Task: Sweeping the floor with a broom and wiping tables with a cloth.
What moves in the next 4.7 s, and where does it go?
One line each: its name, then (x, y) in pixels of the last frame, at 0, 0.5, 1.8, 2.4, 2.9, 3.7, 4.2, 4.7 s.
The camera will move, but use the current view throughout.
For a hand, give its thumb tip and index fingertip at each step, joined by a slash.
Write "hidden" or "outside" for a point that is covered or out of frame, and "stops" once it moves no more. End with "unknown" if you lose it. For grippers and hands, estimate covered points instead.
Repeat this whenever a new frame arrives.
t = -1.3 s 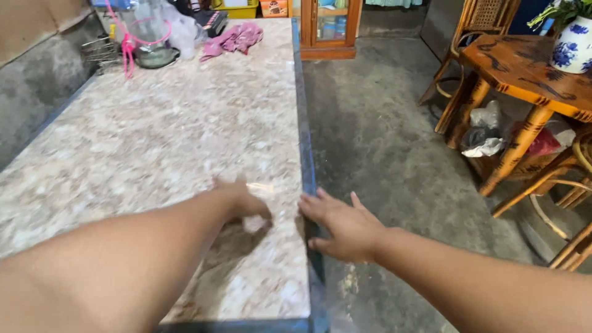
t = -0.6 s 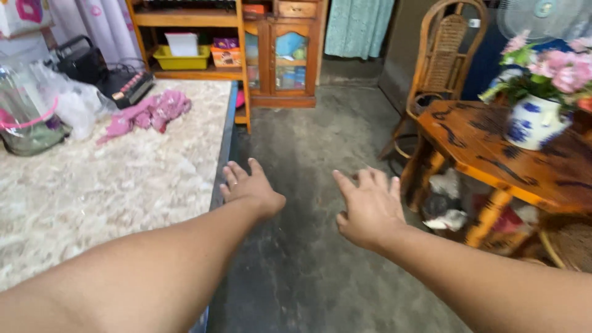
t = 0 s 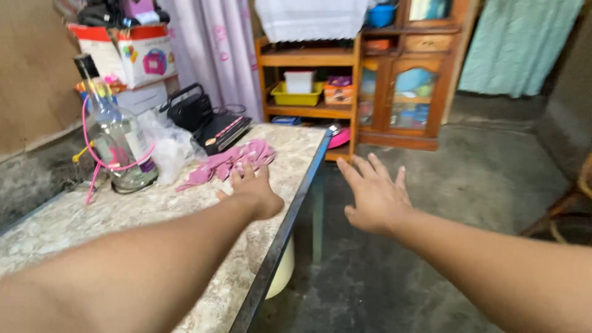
pink floral cloth: (231, 161) (231, 161) (372, 147) outside outside outside outside outside
left hand: (281, 205)/(264, 164) (259, 155)/(247, 130) (382, 151)/(370, 129) outside outside outside outside outside
right hand: (350, 214)/(344, 162) (335, 153)/(328, 113) (391, 148)/(418, 111) outside outside outside outside outside

